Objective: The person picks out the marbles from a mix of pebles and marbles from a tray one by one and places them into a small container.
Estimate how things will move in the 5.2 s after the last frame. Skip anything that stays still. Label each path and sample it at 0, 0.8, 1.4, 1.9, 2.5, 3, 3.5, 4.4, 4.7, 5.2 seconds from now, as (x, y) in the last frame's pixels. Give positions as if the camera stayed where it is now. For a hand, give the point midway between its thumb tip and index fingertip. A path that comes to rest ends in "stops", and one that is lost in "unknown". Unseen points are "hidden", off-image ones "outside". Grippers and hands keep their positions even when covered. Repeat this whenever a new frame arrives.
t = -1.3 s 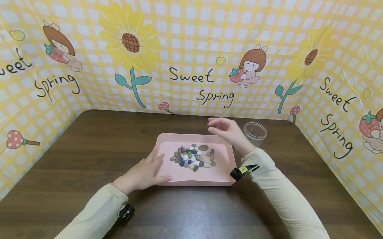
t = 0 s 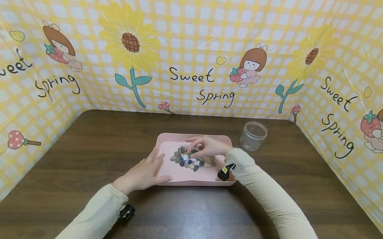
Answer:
blue marble: (190, 162) (190, 162) (190, 162) (190, 162) (189, 160) (191, 153) (196, 149) (206, 144) (210, 143) (219, 139)
right hand: (184, 155) (184, 161) (184, 161) (184, 160) (184, 159) (187, 153) (191, 148) (200, 144) (204, 143) (213, 139)

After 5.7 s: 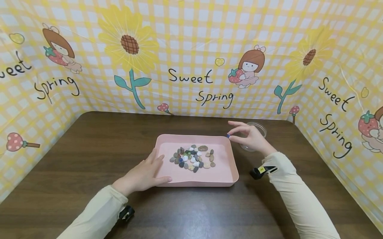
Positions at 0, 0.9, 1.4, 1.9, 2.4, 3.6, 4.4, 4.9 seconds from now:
blue marble: (228, 135) (245, 127) (253, 126) (257, 129) (259, 132) (245, 147) stops
right hand: (222, 136) (238, 127) (246, 127) (250, 130) (252, 132) (241, 125) (208, 127) (194, 132)

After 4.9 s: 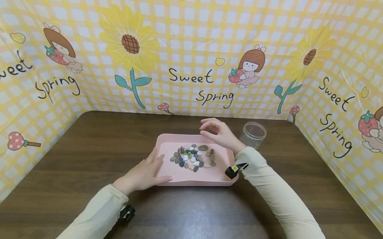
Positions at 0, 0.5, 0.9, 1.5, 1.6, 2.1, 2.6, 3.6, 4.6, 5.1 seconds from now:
green glass marble: (190, 156) (190, 156) (190, 156) (189, 155) (189, 155) (189, 155) (189, 155) (189, 152) (195, 143) (200, 140)
right hand: (195, 131) (187, 139) (185, 148) (184, 155) (184, 155) (183, 155) (183, 155) (182, 152) (190, 142) (194, 140)

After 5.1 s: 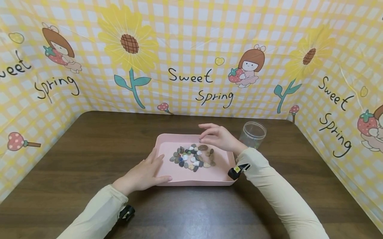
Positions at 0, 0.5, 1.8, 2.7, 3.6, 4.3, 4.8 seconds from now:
green glass marble: (200, 140) (206, 137) (227, 129) (245, 125) (257, 125) (260, 129) hidden
right hand: (194, 139) (200, 137) (221, 130) (239, 125) (251, 126) (254, 128) (254, 127)

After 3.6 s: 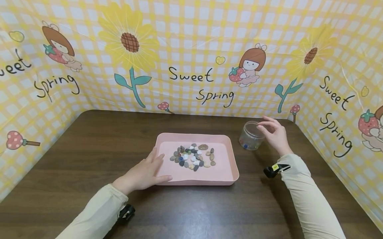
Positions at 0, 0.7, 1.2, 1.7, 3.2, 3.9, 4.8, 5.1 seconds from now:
right hand: (251, 125) (255, 128) (255, 127) (242, 121) (193, 133) (184, 144) (183, 152) (183, 152)

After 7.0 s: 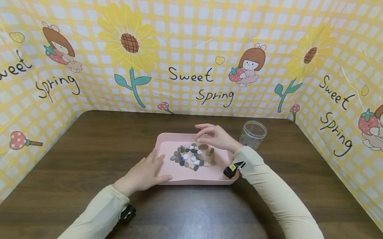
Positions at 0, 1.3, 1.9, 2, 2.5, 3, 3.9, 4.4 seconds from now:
green glass marble: (196, 140) (211, 133) (220, 130) (222, 129) (233, 126) (243, 123) (255, 123) (258, 125)
right hand: (190, 139) (205, 133) (214, 130) (216, 129) (227, 126) (236, 122) (248, 122) (252, 125)

